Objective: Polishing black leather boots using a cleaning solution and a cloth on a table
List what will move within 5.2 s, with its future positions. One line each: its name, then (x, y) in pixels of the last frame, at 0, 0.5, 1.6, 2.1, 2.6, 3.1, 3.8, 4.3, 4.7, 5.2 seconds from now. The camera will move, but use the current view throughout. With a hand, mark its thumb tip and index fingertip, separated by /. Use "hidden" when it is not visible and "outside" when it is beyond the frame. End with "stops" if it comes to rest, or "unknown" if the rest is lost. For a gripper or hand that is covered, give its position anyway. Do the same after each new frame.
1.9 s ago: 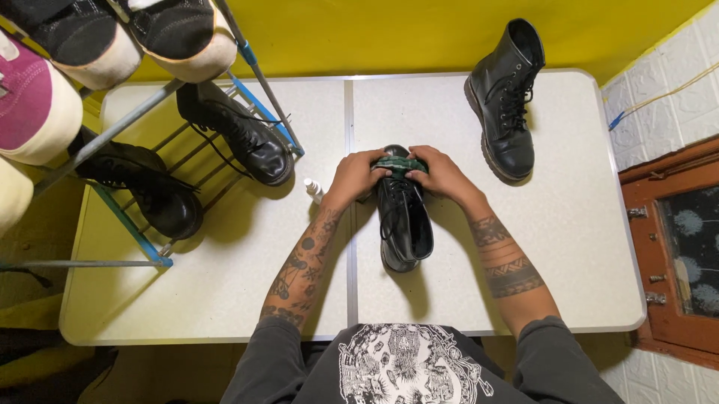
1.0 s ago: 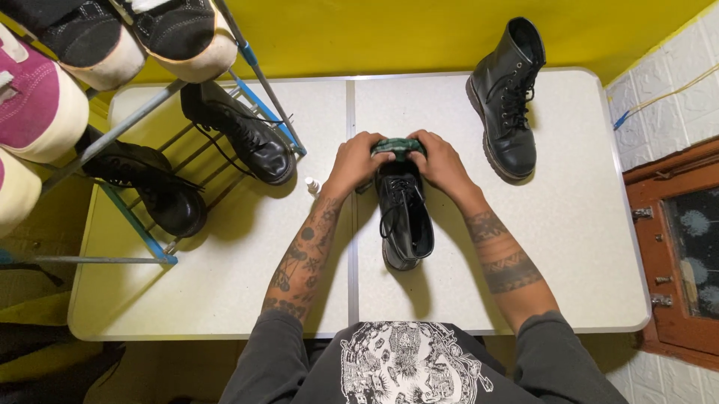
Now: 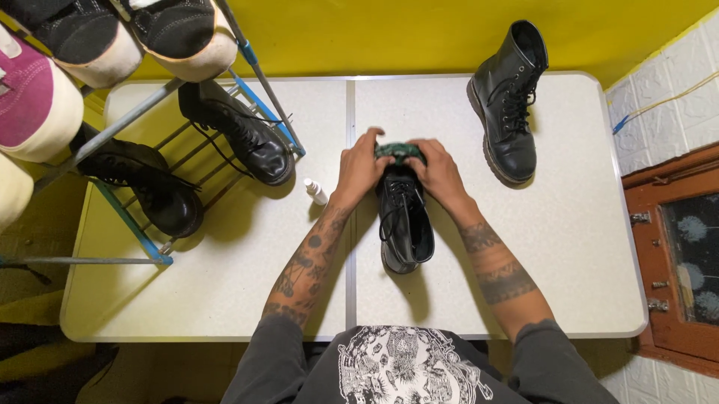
left hand: (392, 161)/(383, 133) (389, 163)/(388, 141) (387, 160)/(387, 141) (385, 173)/(382, 157) (389, 156)/(383, 147) (388, 177)/(382, 165) (389, 157)/(385, 144) (386, 171)/(384, 144) (389, 149)/(386, 137) (380, 171)/(383, 154)
right hand: (408, 160)/(409, 143) (407, 166)/(409, 148) (407, 163)/(410, 149) (407, 173)/(405, 157) (408, 158)/(408, 144) (408, 175)/(405, 155) (411, 158)/(410, 141) (406, 172)/(408, 158) (411, 152)/(412, 136) (402, 172)/(407, 159)

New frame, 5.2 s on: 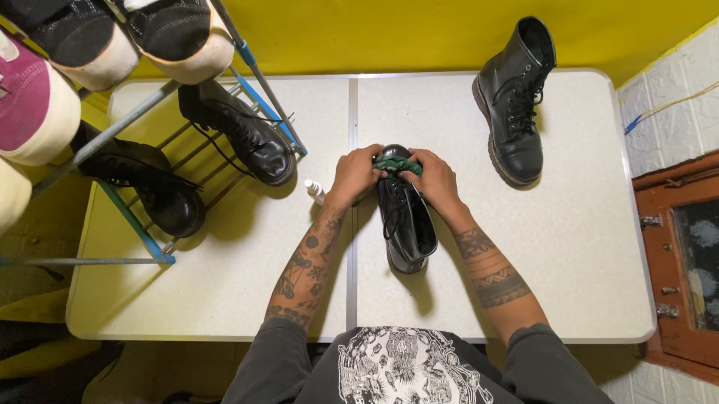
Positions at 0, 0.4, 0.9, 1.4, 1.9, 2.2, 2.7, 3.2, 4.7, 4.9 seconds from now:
green cloth: (398, 165) (399, 148) (398, 165) (397, 148) (400, 167) (400, 161) (398, 148) (399, 161) (399, 152) (399, 169)
left hand: (382, 174)/(384, 157) (389, 158)/(384, 149) (390, 178)/(381, 165) (388, 157)/(381, 149) (391, 179)/(380, 167) (391, 172)/(384, 145) (389, 159)/(383, 146) (389, 169)/(388, 144) (389, 163)/(383, 149) (388, 181)/(380, 168)
right hand: (404, 175)/(410, 162) (410, 157)/(413, 148) (407, 175)/(409, 161) (408, 159)/(413, 147) (406, 176)/(412, 162) (405, 169)/(412, 155) (408, 156)/(412, 142) (406, 171)/(412, 157) (408, 159)/(412, 144) (404, 177)/(410, 163)

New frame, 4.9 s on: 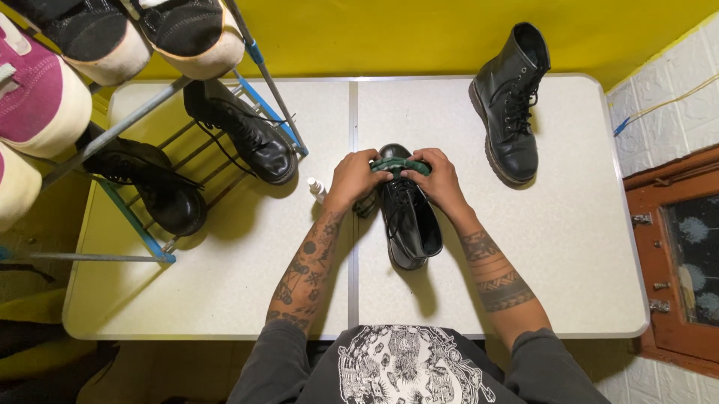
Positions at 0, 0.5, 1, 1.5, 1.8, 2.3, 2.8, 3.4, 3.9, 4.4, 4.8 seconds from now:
green cloth: (399, 166) (398, 151) (398, 165) (401, 151) (401, 150) (397, 161) (398, 151) (399, 159) (398, 152) stops
left hand: (389, 177)/(381, 165) (387, 159)/(380, 150) (390, 176)/(381, 166) (390, 162)/(385, 149) (390, 158)/(385, 148) (389, 172)/(380, 158) (386, 158)/(387, 142) (387, 167)/(382, 144) (385, 161)/(385, 149) stops
right hand: (404, 174)/(410, 160) (403, 160)/(411, 148) (406, 175)/(412, 161) (409, 161)/(415, 152) (407, 159)/(412, 146) (405, 171)/(409, 158) (407, 160)/(409, 149) (406, 170)/(410, 158) (406, 162)/(409, 152) stops

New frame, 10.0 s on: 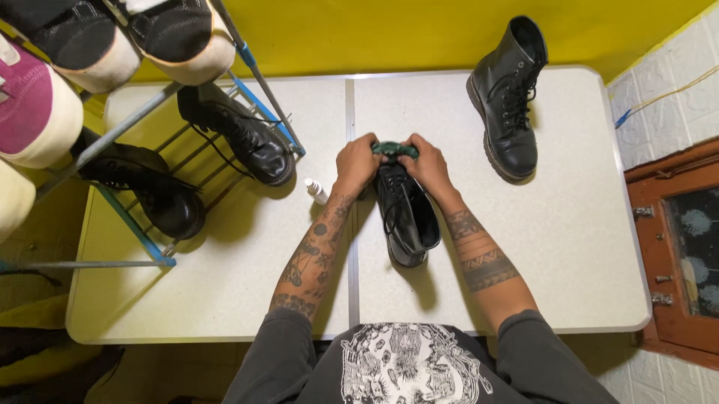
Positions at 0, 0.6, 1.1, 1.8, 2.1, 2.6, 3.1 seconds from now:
left hand: (384, 160)/(378, 149) (387, 170)/(381, 157) (386, 153)/(385, 136) (385, 170)/(374, 138) (387, 157)/(381, 142) (382, 172)/(375, 153) (386, 154)/(383, 140)

